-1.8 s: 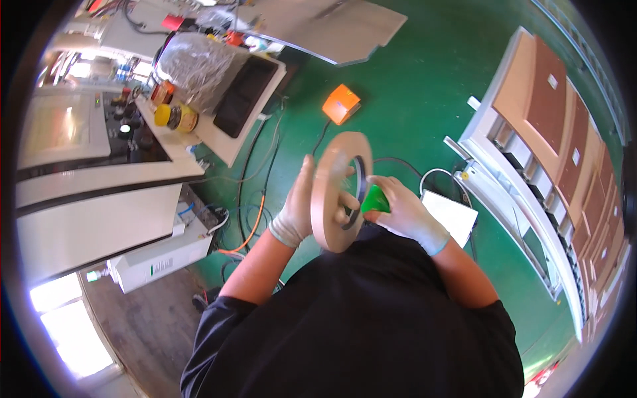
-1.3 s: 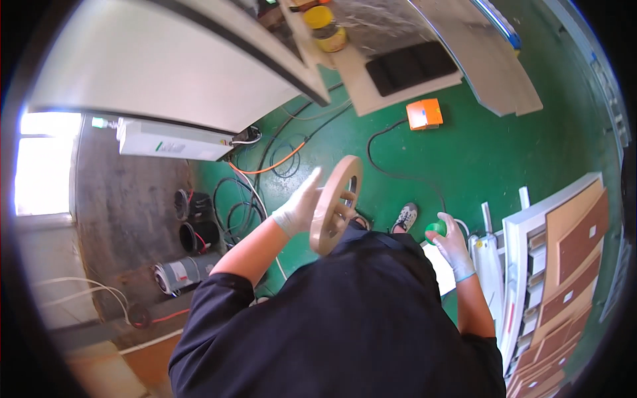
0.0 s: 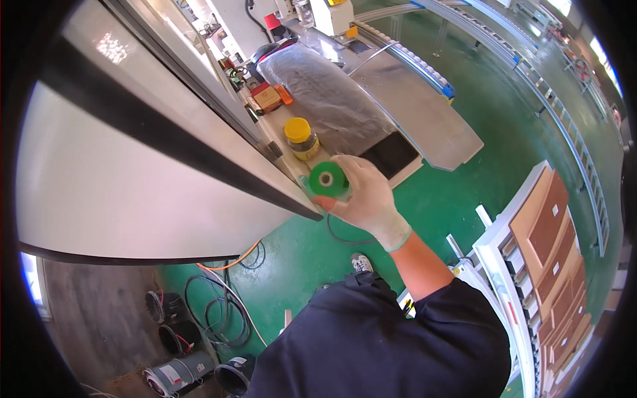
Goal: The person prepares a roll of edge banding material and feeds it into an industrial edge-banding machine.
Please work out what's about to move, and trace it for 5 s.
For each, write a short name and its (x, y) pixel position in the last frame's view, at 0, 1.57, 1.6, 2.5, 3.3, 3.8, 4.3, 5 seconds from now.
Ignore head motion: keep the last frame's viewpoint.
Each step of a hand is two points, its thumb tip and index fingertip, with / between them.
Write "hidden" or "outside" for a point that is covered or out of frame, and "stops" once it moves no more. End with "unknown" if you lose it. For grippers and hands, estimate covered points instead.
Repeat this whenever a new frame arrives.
tan edge banding roll: (288, 318) (264, 301) (265, 304) (296, 337) (279, 339) (279, 339) hidden hidden
green tape roll: (327, 180) (308, 110) (308, 110) (308, 110) (308, 110) (308, 110) (308, 110) hidden
left hand: (290, 331)/(286, 327) (224, 335)/(229, 323) (225, 335)/(229, 323) (259, 359)/(264, 359) (276, 335)/(283, 336) (224, 283)/(228, 284) (185, 202)/(189, 207) (199, 160)/(202, 163)
right hand: (322, 199)/(334, 161) (258, 297)/(257, 294) (259, 292)/(259, 289) (184, 274)/(188, 269) (229, 262)/(232, 257) (276, 209)/(283, 211) (225, 157)/(230, 156) (239, 138)/(243, 141)

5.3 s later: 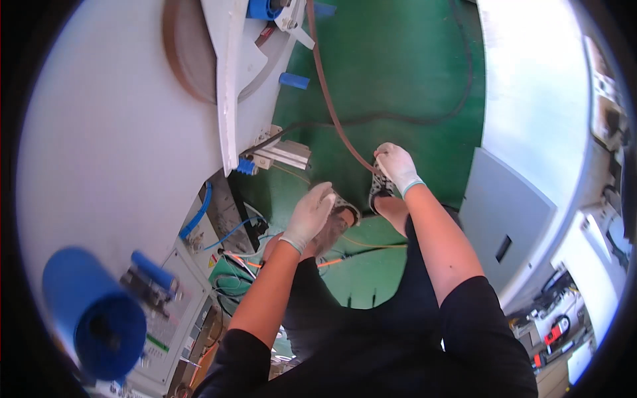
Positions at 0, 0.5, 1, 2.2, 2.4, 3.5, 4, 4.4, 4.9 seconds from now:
brown edge banding strip: (333, 117) (334, 117) (324, 76) (282, 99) (285, 96) (283, 96) (262, 115) (247, 137) (246, 131)
left hand: (331, 197)/(330, 185) (325, 152)/(322, 136) (329, 136)/(323, 121) (272, 112)/(284, 103) (285, 120)/(288, 109) (264, 112)/(273, 108) (288, 139)/(289, 133) (241, 182)/(217, 163) (219, 176)/(207, 160)
right hand: (378, 152)/(379, 153) (342, 146)/(350, 142) (329, 86)/(331, 82) (283, 139)/(269, 127) (278, 137)/(264, 126) (284, 125)/(272, 110) (259, 147)/(238, 137) (254, 152)/(234, 146) (250, 138)/(232, 140)

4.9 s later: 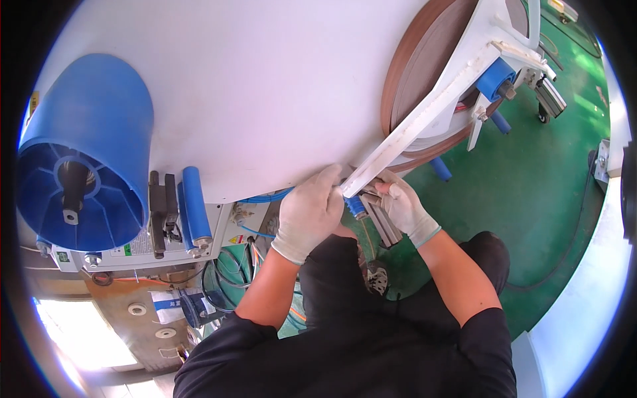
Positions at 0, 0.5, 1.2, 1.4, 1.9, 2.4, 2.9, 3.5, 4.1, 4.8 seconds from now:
brown edge banding strip: (383, 174) (342, 173) (313, 176) (304, 178) (292, 185) (299, 199) (185, 82) (180, 228) (124, 143) (163, 96)
left hand: (334, 189)/(336, 166) (318, 187)/(321, 175) (284, 193)/(276, 168) (272, 193)/(270, 179) (258, 189)/(247, 177) (258, 203)/(241, 184) (195, 259)/(179, 254) (73, 213)/(58, 178) (92, 172)/(57, 159) (81, 160)/(52, 154)
right hand: (382, 183)/(362, 170) (381, 178)/(365, 168) (395, 172)/(372, 164) (395, 171)/(370, 163) (343, 216)/(342, 177) (304, 191)/(286, 159) (267, 199)/(247, 175) (247, 167)/(239, 150) (232, 180)/(229, 155) (339, 152)/(314, 155)

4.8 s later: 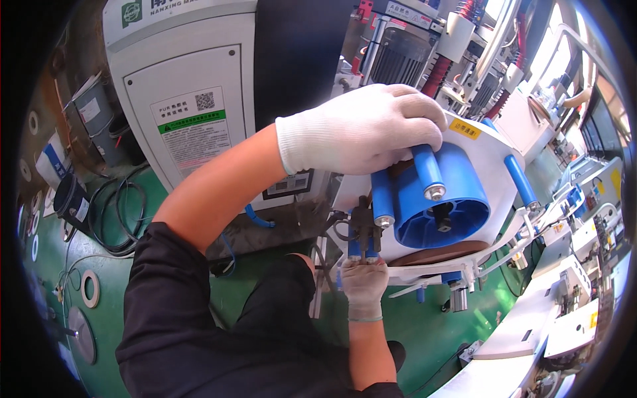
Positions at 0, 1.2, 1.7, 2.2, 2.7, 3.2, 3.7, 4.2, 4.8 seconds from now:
brown edge banding strip: (400, 169) (477, 159) (460, 163) (483, 168) (492, 157) (502, 187) (497, 202) (485, 213) (491, 192)
left hand: (402, 150)/(435, 144) (445, 172)/(465, 163) (446, 170)/(467, 160) (436, 184)/(447, 158) (492, 158)/(484, 149) (502, 185)/(491, 176) (501, 196)/(494, 181) (495, 183)/(496, 172) (509, 172)/(494, 172)
right hand: (378, 255)/(372, 247) (488, 255)/(472, 246) (463, 167)/(459, 174) (520, 160)/(517, 172) (536, 308)/(529, 311) (515, 347)/(505, 351) (475, 313)/(467, 317) (462, 288)/(438, 283) (461, 285)/(438, 286)

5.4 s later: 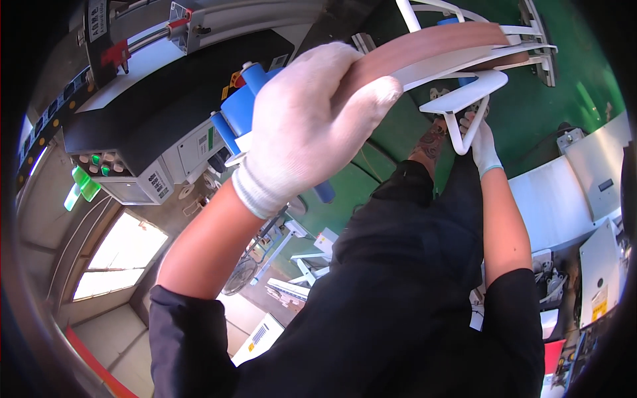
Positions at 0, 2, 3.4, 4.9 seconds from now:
right hand: (472, 116)/(464, 111) (507, 234)/(498, 229) unknown

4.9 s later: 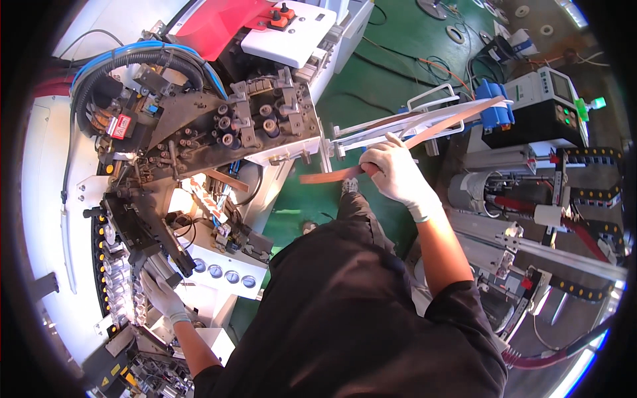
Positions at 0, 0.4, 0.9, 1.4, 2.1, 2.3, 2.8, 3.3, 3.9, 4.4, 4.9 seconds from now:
brown edge banding strip: (348, 174) (362, 139) (369, 114) (356, 93) (347, 105) (346, 106) (311, 112) (331, 104) stops
left hand: (157, 278)/(142, 270) (274, 198)/(264, 166) (338, 128)/(343, 135) (327, 79)/(313, 88) (241, 138)/(205, 121) (249, 130)/(219, 110) (247, 130)/(226, 114) (246, 130)/(226, 113) (242, 168)/(213, 161) (236, 188)/(232, 171) (235, 141)/(236, 130)
right hand: (371, 169)/(369, 166) (388, 131)/(387, 125) (400, 103)/(397, 100) (382, 112)/(375, 104) (376, 97)/(365, 96) (375, 98)/(363, 98) (333, 108)/(323, 107) (352, 99)/(340, 96) (355, 104)/(340, 95) (351, 91)/(345, 89) (357, 95)/(348, 90)

